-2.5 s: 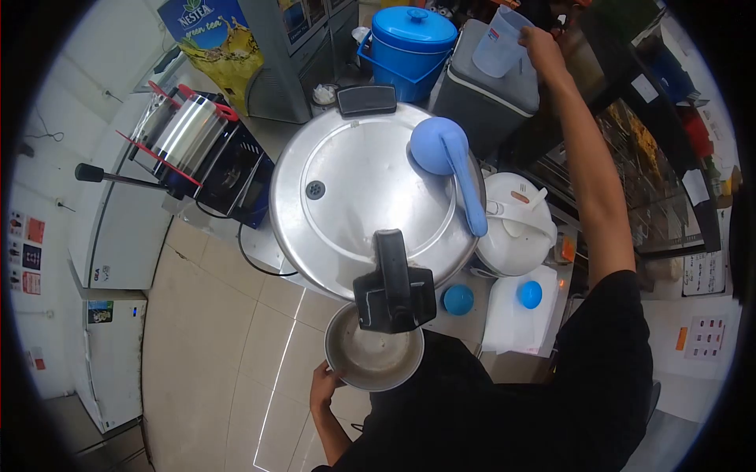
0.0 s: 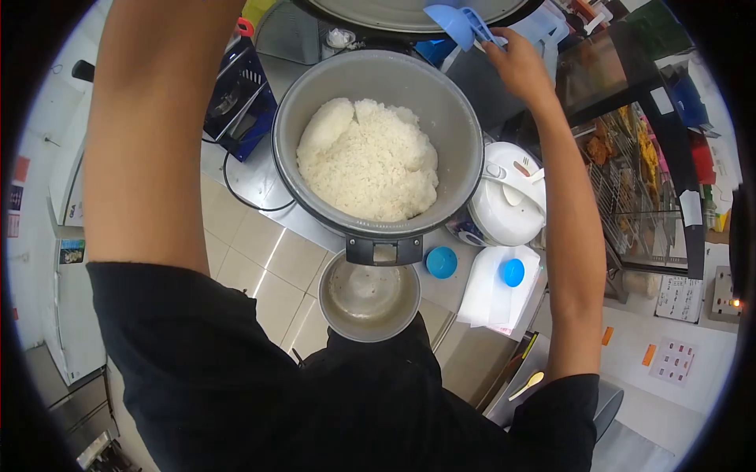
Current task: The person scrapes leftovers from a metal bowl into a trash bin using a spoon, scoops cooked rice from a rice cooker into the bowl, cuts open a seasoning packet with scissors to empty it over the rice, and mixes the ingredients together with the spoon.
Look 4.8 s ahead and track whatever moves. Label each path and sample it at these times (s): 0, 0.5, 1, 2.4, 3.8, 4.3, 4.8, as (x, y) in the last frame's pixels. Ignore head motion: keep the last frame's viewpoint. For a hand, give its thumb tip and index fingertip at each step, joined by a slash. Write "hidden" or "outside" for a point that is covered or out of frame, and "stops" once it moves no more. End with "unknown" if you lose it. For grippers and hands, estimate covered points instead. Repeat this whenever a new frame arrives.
blue plastic rice scoop: hidden hidden hidden (368, 192) (369, 155) (399, 238) (406, 290)

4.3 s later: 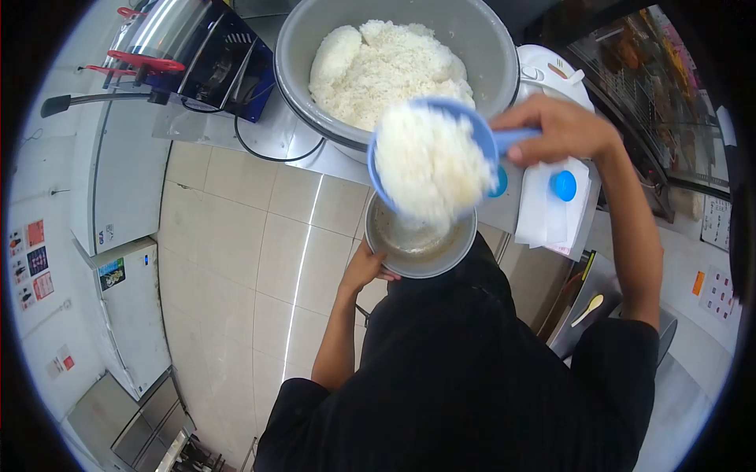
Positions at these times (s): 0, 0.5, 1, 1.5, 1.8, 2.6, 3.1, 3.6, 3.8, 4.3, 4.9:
blue plastic rice scoop: (443, 156) (458, 215) (537, 80) (397, 96) (408, 98) stops
metal mixing bowl: (421, 229) (426, 228) (453, 212) (471, 205) stops
orange seasoning packet: hidden (601, 147) (601, 147) (601, 147) (601, 147) (597, 143) (557, 311) (467, 412) (438, 439) (446, 447) (510, 422)
left hand: (387, 252)/(381, 232) (389, 250)/(386, 234) (421, 241)/(411, 221) (449, 232)/(439, 227) (450, 226)/(441, 229) (407, 307)/(372, 311) (436, 299)/(434, 288) (462, 420)/(467, 418) (443, 442)/(445, 441) (448, 456)/(451, 452) (512, 428)/(516, 419)
right hand: (509, 159)/(473, 135) (490, 238)/(489, 210) (572, 142)/(575, 114) (499, 134)/(508, 109) (561, 247)/(561, 244) (613, 143)/(610, 145) (567, 316)/(566, 315) (469, 423)/(470, 422) (445, 448)/(446, 446) (469, 457)/(473, 457) (480, 449)/(476, 452)

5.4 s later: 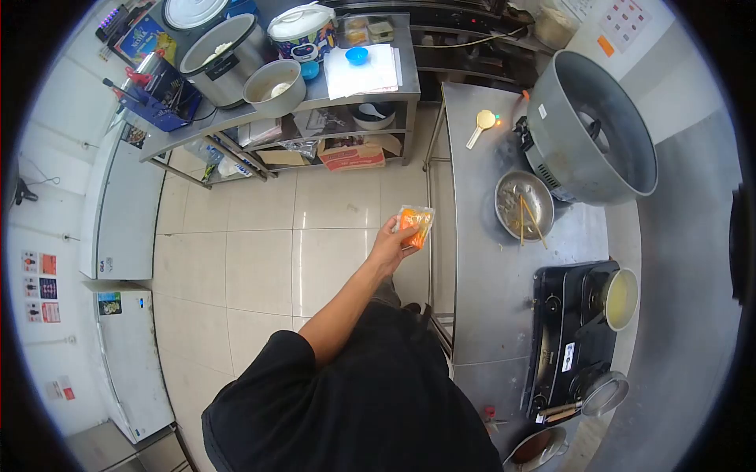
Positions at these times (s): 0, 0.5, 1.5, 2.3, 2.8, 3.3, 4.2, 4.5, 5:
orange seasoning packet: (413, 225) (377, 144) (317, 11) outside (363, 13) (331, 24) (264, 54) (262, 64) (265, 67)
red-handled scissors: (493, 417) (506, 369) (350, 38) (371, 23) (389, 30) (410, 41) (394, 44) stops
left hand: (417, 225)/(412, 217) (376, 154)/(374, 150) (333, 23)/(316, 17) (360, 15)/(348, 11) (373, 27)/(365, 21) (336, 30)/(325, 31) (264, 65)/(265, 64) (264, 73)/(265, 75) (259, 76)/(259, 79)
right hand: (493, 407)/(494, 412) (507, 366)/(517, 368) (340, 43)/(349, 40) (361, 26)/(370, 24) (378, 29)/(385, 29) (404, 43)/(413, 41) (267, 50)/(264, 49) (268, 65)/(269, 66) (264, 76)/(260, 82)

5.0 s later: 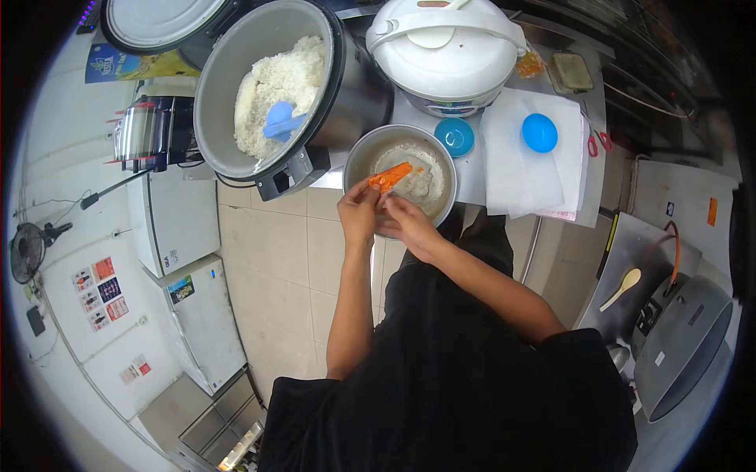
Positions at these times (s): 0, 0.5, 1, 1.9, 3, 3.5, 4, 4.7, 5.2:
left hand: (376, 186)/(374, 179) (369, 195)/(369, 200) (379, 193)/(382, 202) (398, 197)/(396, 202) (400, 201)/(401, 212) (392, 193)/(396, 204) (404, 201)/(406, 199) (391, 190)/(394, 199) (399, 188)/(400, 203)
right hand: (391, 200)/(380, 203) (374, 204)/(362, 205) (383, 190)/(367, 190) (397, 180)/(393, 188) (403, 183)/(398, 190) (399, 184)/(382, 183) (407, 182)/(400, 188) (398, 182)/(383, 182) (402, 174)/(399, 181)

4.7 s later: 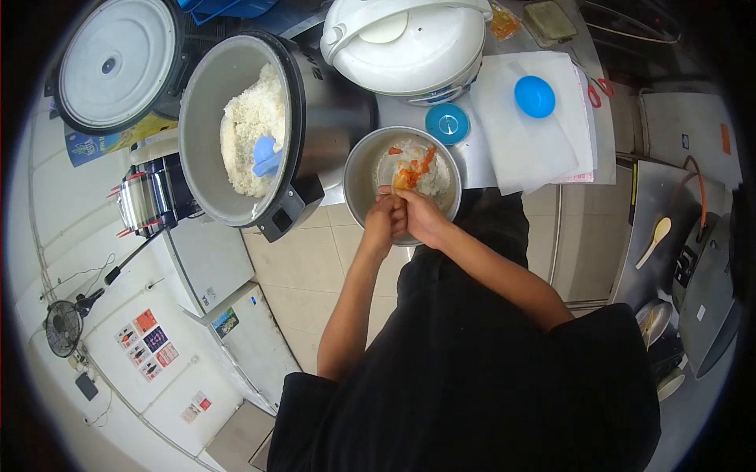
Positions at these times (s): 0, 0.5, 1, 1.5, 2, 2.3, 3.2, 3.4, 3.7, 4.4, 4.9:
orange seasoning packet: (402, 183) (405, 178) (401, 180) (382, 174) (502, 86) (498, 10) (500, 4) (500, 4) (500, 4) hidden hidden
cream plastic spoon: (656, 238) (656, 238) (656, 238) (656, 238) (656, 238) (656, 238) (656, 238) (659, 237) (673, 242) (425, 178) (405, 161)
left hand: (393, 198)/(398, 206) (401, 194)/(405, 210) (392, 194)/(396, 204) (394, 188)/(387, 202) (523, 171)/(509, 141) (529, 187)/(517, 162) (607, 212)/(603, 194) (601, 210)/(597, 193) (535, 215)/(531, 198) (357, 217)/(362, 202) (356, 214)/(357, 200)
right hand: (397, 189)/(383, 191) (400, 178)/(398, 188) (401, 187)/(390, 199) (494, 195)/(483, 193) (519, 92)/(511, 98) (541, 41)/(556, 27) (617, 193)/(603, 205) (651, 243)/(655, 251) (654, 243)/(655, 245) (422, 182)/(428, 179) (415, 182)/(424, 182)

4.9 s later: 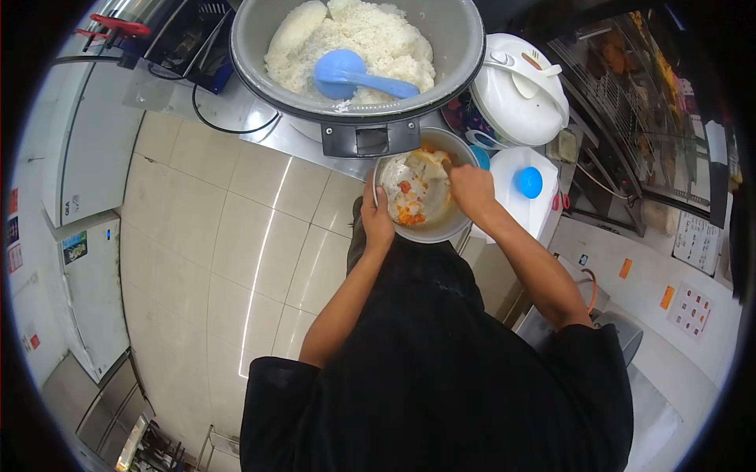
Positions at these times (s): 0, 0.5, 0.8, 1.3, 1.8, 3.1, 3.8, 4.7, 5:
cream plastic spoon: (433, 169) (452, 180) (439, 158) (414, 209) (410, 170) (416, 203) (453, 161) (440, 174) (423, 161)
right hand: (449, 191)/(453, 195) (463, 197)/(465, 200) (451, 176)/(451, 179) (428, 211)/(439, 205) (425, 186)/(424, 184) (434, 200)/(433, 201) (463, 180)/(464, 183) (443, 183)/(437, 186) (427, 188)/(424, 189)

